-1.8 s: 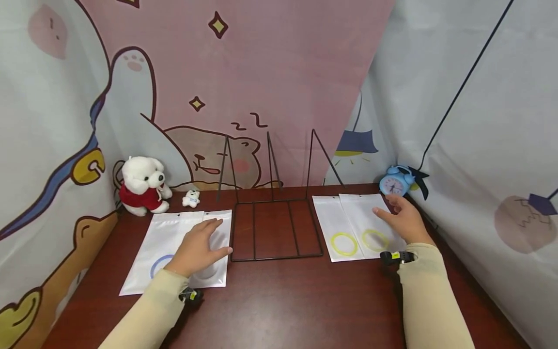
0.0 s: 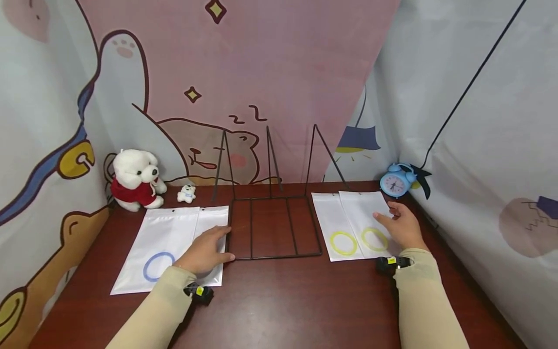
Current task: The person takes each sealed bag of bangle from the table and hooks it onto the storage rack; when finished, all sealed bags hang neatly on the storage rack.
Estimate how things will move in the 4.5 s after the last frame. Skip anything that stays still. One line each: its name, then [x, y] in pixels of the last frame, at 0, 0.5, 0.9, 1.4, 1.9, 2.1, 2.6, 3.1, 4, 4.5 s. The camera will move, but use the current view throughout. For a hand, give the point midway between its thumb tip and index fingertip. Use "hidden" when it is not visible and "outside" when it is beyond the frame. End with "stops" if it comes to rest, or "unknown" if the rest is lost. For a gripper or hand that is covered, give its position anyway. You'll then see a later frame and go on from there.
right hand: [390, 208] [394, 210] [399, 218] [400, 222] [402, 221] [403, 221] [406, 215] [400, 215] [394, 203] [391, 198]

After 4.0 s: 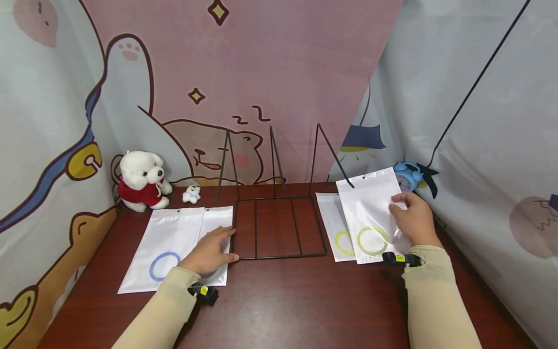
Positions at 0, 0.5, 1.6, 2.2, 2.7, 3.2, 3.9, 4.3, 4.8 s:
white sealed bag with yellow bangle: [375, 215] [372, 214] [366, 217] [365, 218] [363, 214] [360, 216] [352, 210] [345, 205] [335, 205]
right hand: [400, 202] [397, 197] [387, 197] [391, 200] [389, 198] [384, 196] [379, 190] [372, 191] [363, 205]

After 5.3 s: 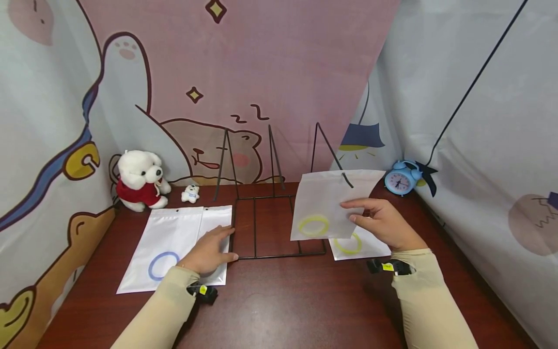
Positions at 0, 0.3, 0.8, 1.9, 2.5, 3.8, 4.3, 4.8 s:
white sealed bag with yellow bangle: [331, 205] [332, 206] [334, 203] [329, 186] [326, 184] [324, 171] [325, 167] [320, 164]
right hand: [352, 212] [351, 215] [355, 207] [348, 201] [340, 212] [347, 201] stops

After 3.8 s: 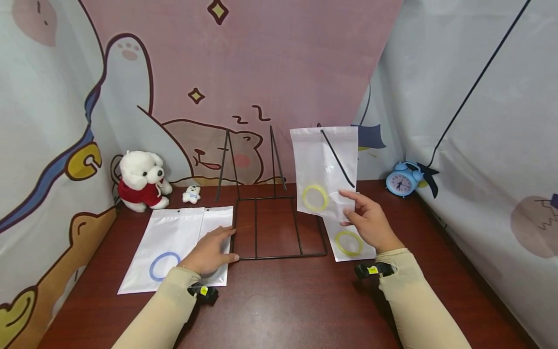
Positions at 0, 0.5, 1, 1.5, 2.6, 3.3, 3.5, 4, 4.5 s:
white sealed bag with yellow bangle: [346, 227] [346, 227] [346, 227] [346, 227] [346, 227] [350, 222] [351, 222] [352, 221] [356, 220]
right hand: [348, 201] [350, 201] [350, 200] [375, 202] [379, 225] [377, 223] [377, 221] stops

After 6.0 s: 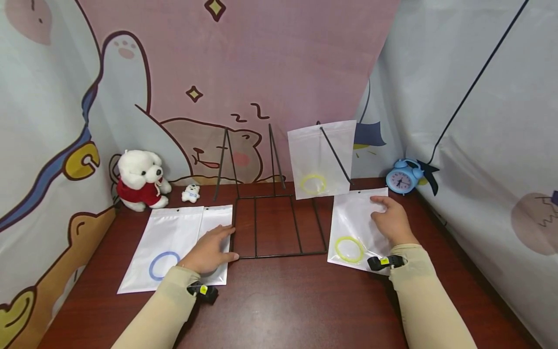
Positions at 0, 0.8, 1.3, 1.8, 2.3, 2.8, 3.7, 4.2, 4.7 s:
white sealed bag with yellow bangle: [361, 229] [362, 235] [363, 238] [355, 232] [342, 232] [330, 236] [320, 232] [308, 225] [305, 223]
right hand: [380, 207] [383, 204] [381, 206] [371, 207] [362, 210] [350, 215] [339, 218] stops

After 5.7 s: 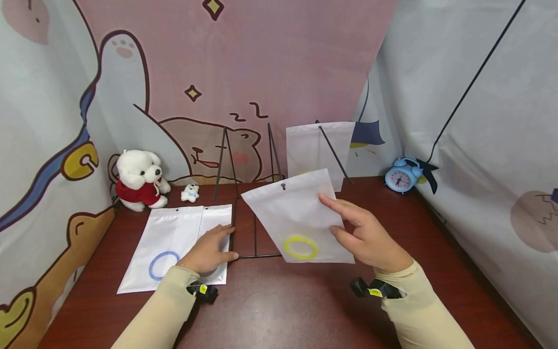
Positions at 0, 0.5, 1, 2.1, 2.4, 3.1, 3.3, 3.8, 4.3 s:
white sealed bag with yellow bangle: [301, 217] [299, 218] [294, 220] [299, 210] [299, 205] [295, 203] [298, 204] [295, 201] [291, 203]
right hand: [332, 213] [329, 225] [328, 227] [330, 217] [328, 214] [327, 216] stops

